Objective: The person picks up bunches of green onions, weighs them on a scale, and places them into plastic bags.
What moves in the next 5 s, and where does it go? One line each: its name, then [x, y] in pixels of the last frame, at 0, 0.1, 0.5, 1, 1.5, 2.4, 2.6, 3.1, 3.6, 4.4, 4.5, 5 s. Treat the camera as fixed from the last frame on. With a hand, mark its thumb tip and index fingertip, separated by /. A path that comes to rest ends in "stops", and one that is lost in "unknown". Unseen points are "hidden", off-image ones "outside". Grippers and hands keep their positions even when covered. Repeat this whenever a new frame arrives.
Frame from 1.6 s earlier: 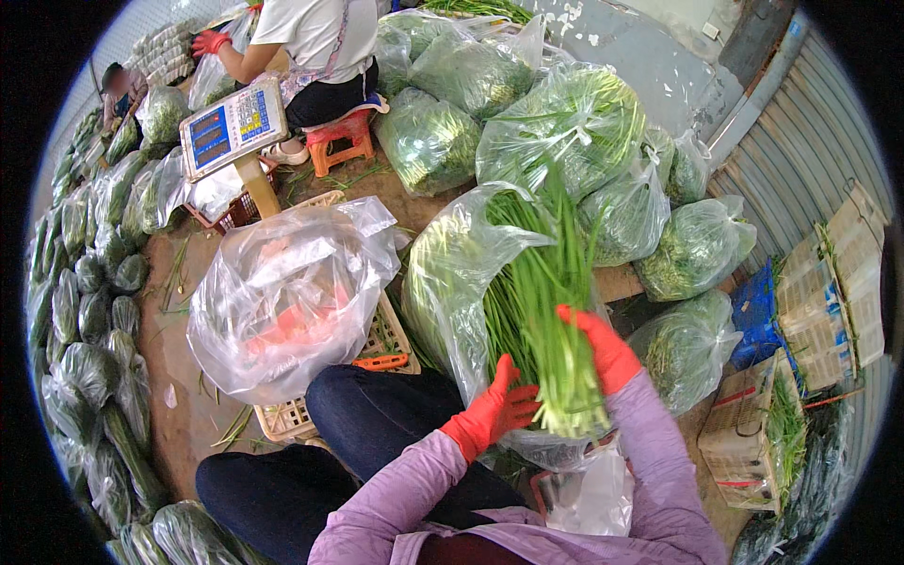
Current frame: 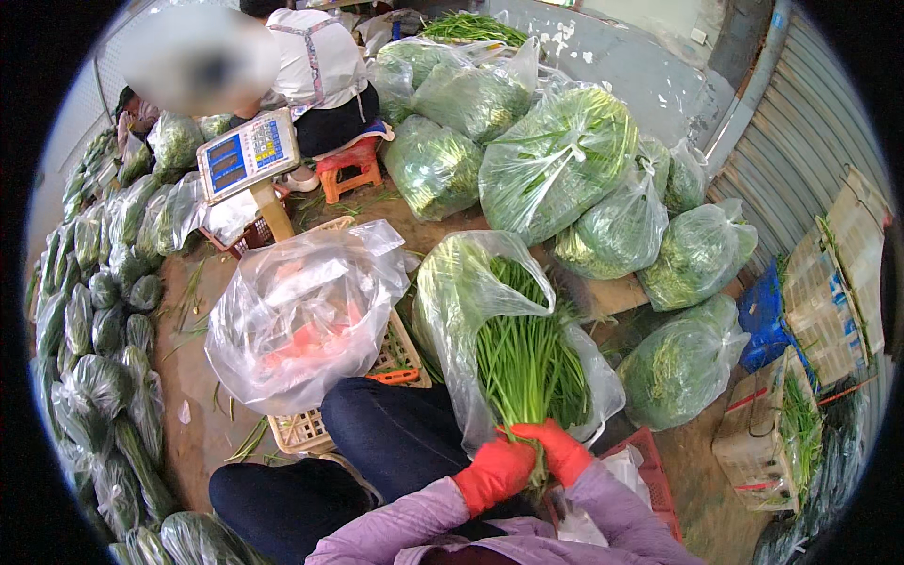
large bunch of green onions: [523, 376] [523, 377] [615, 354] [323, 60] [239, 329] [295, 298] stops
clear plastic bag: [304, 316] [304, 316] [304, 316] [304, 316] [302, 352] [273, 300] stops
large open plastic bag of green onions: [494, 332] [494, 332] [494, 332] [494, 332] [494, 332] [494, 332] [494, 332] [494, 332] [525, 306] [498, 285] [488, 283] [480, 306]
few loose green onion stalks: hidden hidden hidden hidden hidden hidden [569, 371] [644, 328] [567, 363] [516, 345] [506, 362] [506, 362]
left hand: [520, 458]/[513, 454] [528, 466]/[522, 459] [527, 463]/[528, 451] [330, 354]/[332, 337] [189, 330]/[182, 308] [249, 355]/[251, 341] [319, 374]/[321, 362] [503, 378]/[509, 362] [432, 283]/[428, 248] [426, 254]/[414, 240] [423, 250]/[409, 241] [412, 260]/[407, 257]
right hand: [520, 419]/[502, 417] [527, 422]/[513, 417] [636, 365]/[604, 355] [311, 247]/[309, 213] [333, 325]/[330, 311] [569, 331]/[559, 334] [578, 375]/[584, 363] [652, 347]/[646, 340] [564, 339]/[557, 334] [484, 313]/[471, 314] [461, 319]/[454, 327] [475, 232]/[471, 250]

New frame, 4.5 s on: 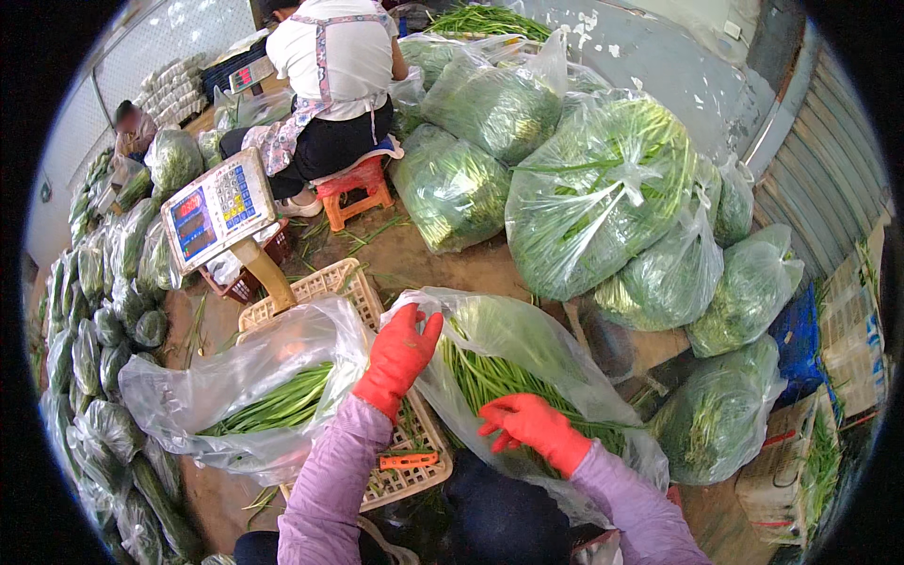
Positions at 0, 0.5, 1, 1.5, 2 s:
left hand: [440, 323]/[423, 307] [429, 321]/[424, 312] [427, 365]/[449, 365] [429, 370]/[432, 363] [460, 393]/[434, 373]
right hand: [488, 411]/[479, 412] [504, 284]/[500, 301] [523, 299]/[514, 322] [505, 369]/[509, 351] [503, 345]/[531, 301]

